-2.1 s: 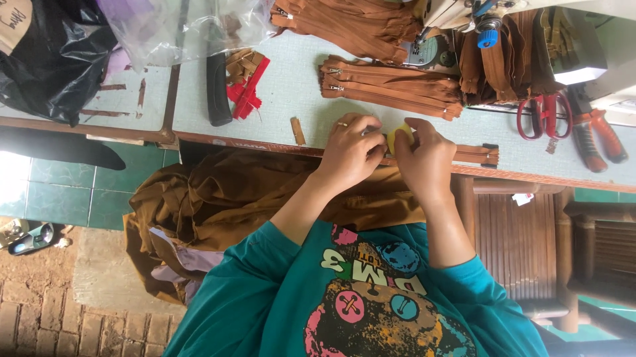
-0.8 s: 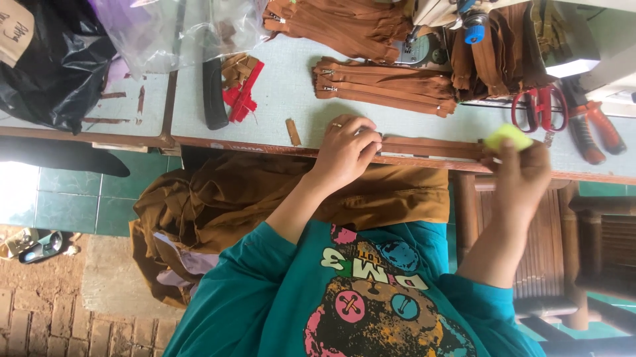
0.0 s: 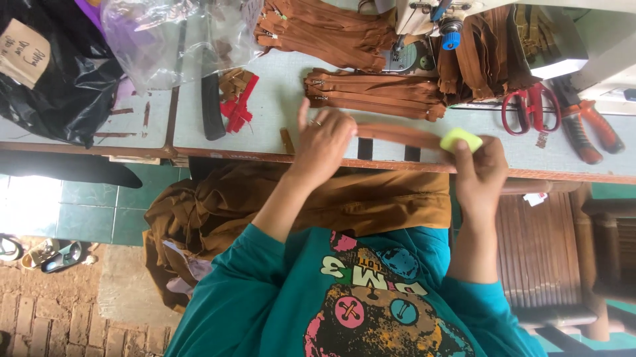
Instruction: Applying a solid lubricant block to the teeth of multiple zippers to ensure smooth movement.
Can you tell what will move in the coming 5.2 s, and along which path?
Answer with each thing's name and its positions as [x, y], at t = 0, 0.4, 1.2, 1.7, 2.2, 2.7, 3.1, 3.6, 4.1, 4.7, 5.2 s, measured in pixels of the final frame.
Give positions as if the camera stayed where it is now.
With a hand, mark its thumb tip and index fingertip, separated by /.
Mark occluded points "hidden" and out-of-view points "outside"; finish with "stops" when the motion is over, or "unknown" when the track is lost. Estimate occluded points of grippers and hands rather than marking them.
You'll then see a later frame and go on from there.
yellow-green lubricant block: [461, 141] [436, 121] [418, 133] [442, 133] [488, 149] [451, 166] [452, 167] [454, 167] [455, 168] [455, 168] [399, 144]
brown zipper: [399, 134] [379, 99] hidden hidden hidden hidden hidden hidden hidden hidden hidden
brown zipper: hidden hidden hidden [389, 130] [429, 150] [417, 145] stops
left hand: [350, 128]/[351, 133] [347, 81]/[348, 73] [364, 59]/[368, 63] [386, 122]/[398, 99] [392, 145]/[392, 130] [384, 151]/[387, 144] [374, 149]/[378, 145] [370, 148]/[375, 144] [363, 148]/[370, 145] [368, 149]/[368, 147] [365, 149]/[365, 147]
right hand: [461, 142]/[464, 144] [437, 123]/[445, 115] [419, 137]/[415, 138] [444, 137]/[439, 138] [489, 153]/[495, 141] [455, 167]/[487, 145] [460, 168]/[487, 148] [464, 167]/[486, 148] [466, 169]/[486, 149] [468, 168]/[486, 147] [402, 147]/[407, 135]

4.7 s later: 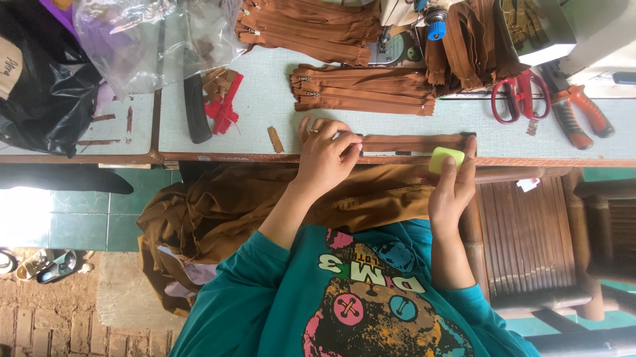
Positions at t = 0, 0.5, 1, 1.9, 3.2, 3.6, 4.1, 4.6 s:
yellow-green lubricant block: [446, 161] [389, 140] [374, 139] [373, 148] [408, 140] [393, 128] [405, 120] [395, 126]
brown zipper: [404, 143] [407, 144] [406, 144] [406, 143] [379, 134] [366, 110] [366, 100] hidden
left hand: [358, 146]/[358, 144] [356, 146]/[355, 144] [351, 146]/[351, 145] [351, 146]/[353, 144] [340, 131]/[348, 129] [324, 108]/[335, 108] [343, 65]/[346, 55] [347, 58]/[348, 61]
right hand: [459, 161]/[477, 139] [392, 143]/[397, 130] [380, 137]/[380, 125] [378, 147]/[379, 135] [416, 134]/[415, 136] [407, 121]/[404, 122] [414, 119]/[417, 123] [403, 123]/[406, 125]

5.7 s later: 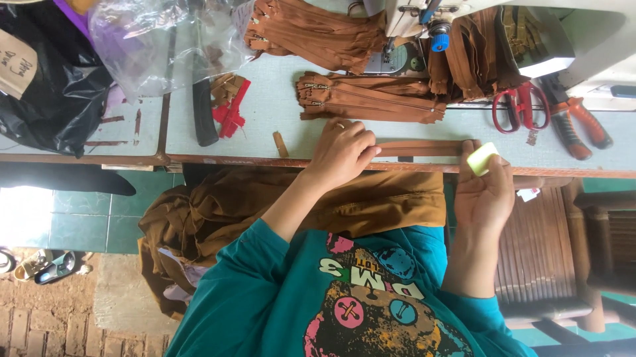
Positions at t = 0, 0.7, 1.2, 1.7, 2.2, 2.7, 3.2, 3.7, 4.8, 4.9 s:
yellow-green lubricant block: [483, 158] [435, 166] [436, 165] [438, 166] [439, 167] [439, 167] [385, 147] [376, 146] [379, 157] [401, 152]
left hand: [376, 148]/[367, 149] [372, 145]/[372, 145] [365, 149]/[368, 148] [366, 153]/[365, 153] [361, 151]/[362, 150] stops
right hand: [498, 161]/[489, 159] [451, 165]/[449, 167] [451, 164]/[447, 169] [454, 165]/[448, 170] [454, 164]/[449, 170] [452, 164]/[448, 168] [391, 145]/[392, 128] [383, 142]/[383, 131] [380, 159]/[384, 145] [407, 150]/[413, 138]

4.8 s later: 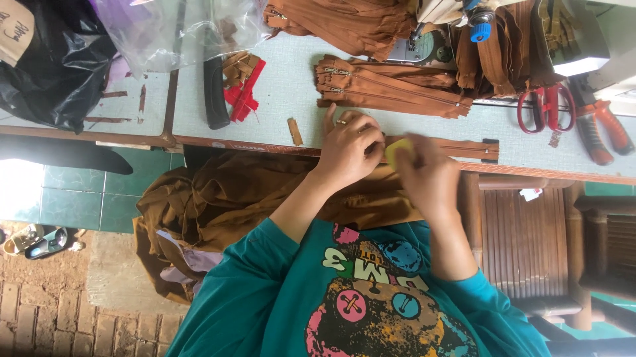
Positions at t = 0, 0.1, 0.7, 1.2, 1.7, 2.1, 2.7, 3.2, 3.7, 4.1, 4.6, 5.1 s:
yellow-green lubricant block: [399, 152] [423, 147] [460, 154] [444, 102] [423, 120] [415, 111] [420, 114] [419, 116] [417, 117] [411, 130] [474, 151] [458, 164]
brown zipper: [431, 147] [432, 148] [420, 147] [396, 94] [391, 96] [385, 91] hidden hidden hidden hidden hidden hidden
brown zipper: hidden hidden hidden hidden hidden hidden hidden hidden [351, 26] [397, 102] [429, 137] [434, 144]
left hand: [377, 144]/[379, 146] [377, 144]/[380, 146] [374, 147]/[377, 151] [351, 94]/[358, 99] [355, 96]/[360, 79] [353, 93]/[358, 73] [354, 37]/[365, 16] [352, 24]/[363, 24] [350, 17]/[360, 20] [395, 95]/[401, 96] [392, 131]/[390, 133] [389, 147]/[386, 139]
right hand: [401, 153]/[406, 139] [430, 146]/[437, 134] [468, 148]/[466, 148] [451, 100]/[451, 99] [432, 120]/[438, 121] [422, 107]/[427, 109] [426, 116]/[431, 120] [424, 118]/[428, 121] [423, 118]/[428, 121] [415, 125]/[420, 128] [480, 146]/[481, 148] [469, 161]/[487, 135]

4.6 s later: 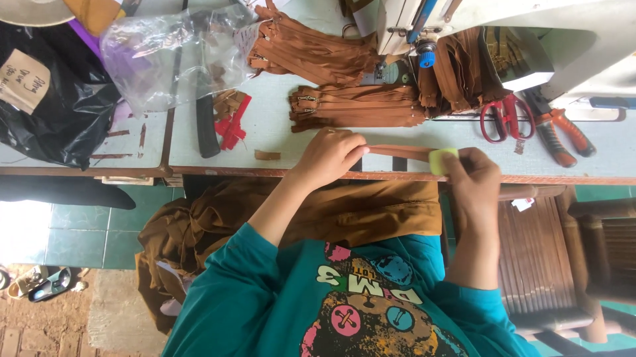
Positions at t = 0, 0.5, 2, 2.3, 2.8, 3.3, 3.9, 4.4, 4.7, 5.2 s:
yellow-green lubricant block: [443, 162] [428, 174] [429, 176] [428, 176] [391, 156] [372, 156] [377, 163] [370, 165] [409, 157] [399, 163]
brown zipper: [399, 152] [406, 158] [401, 159] [401, 159] [405, 161] [404, 160] [404, 160] [405, 160] [400, 160] [381, 160]
left hand: [365, 148]/[363, 150] [366, 163]/[363, 156] [355, 163]/[358, 162] [357, 162]/[359, 160] [356, 161]/[357, 160] [355, 162]/[354, 160] [354, 162]/[355, 160] [356, 162]/[355, 160] [353, 161]/[355, 161] [344, 157]/[348, 154]
right hand: [447, 157]/[449, 158] [437, 170]/[450, 146] [438, 168]/[436, 169] [440, 172]/[436, 174] [390, 158]/[396, 151] [376, 156]/[378, 143] [382, 162]/[382, 149] [374, 163]/[375, 152] [410, 159]/[415, 153] [404, 160]/[399, 160]

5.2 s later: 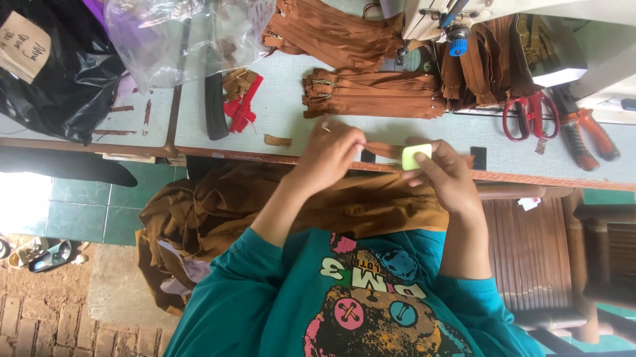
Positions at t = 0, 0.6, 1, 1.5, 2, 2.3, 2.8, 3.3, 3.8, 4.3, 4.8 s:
yellow-green lubricant block: [416, 157] [420, 110] [416, 111] [399, 144] [472, 160] [480, 159] [439, 165] [454, 167] [459, 169] [464, 168] [468, 165]
brown zipper: [397, 153] [374, 97] [378, 101] hidden hidden hidden hidden hidden hidden hidden hidden
brown zipper: hidden hidden [335, 48] [350, 125] [415, 149] [422, 153] [416, 152] [419, 154] stops
left hand: [357, 147]/[362, 144] [334, 69]/[340, 60] [346, 45]/[345, 51] [380, 131]/[393, 124] [374, 143]/[370, 144] [375, 146]/[371, 135] [365, 154]/[369, 149] [371, 155]/[373, 151] stops
right hand: [422, 153]/[416, 153] [422, 110]/[426, 114] [419, 112]/[422, 116] [405, 138]/[401, 141] [477, 158]/[480, 163] [486, 156]/[487, 162] [439, 163]/[446, 159] [458, 166]/[462, 168] [465, 166]/[468, 161] [470, 164]/[470, 159] [476, 167]/[474, 167]

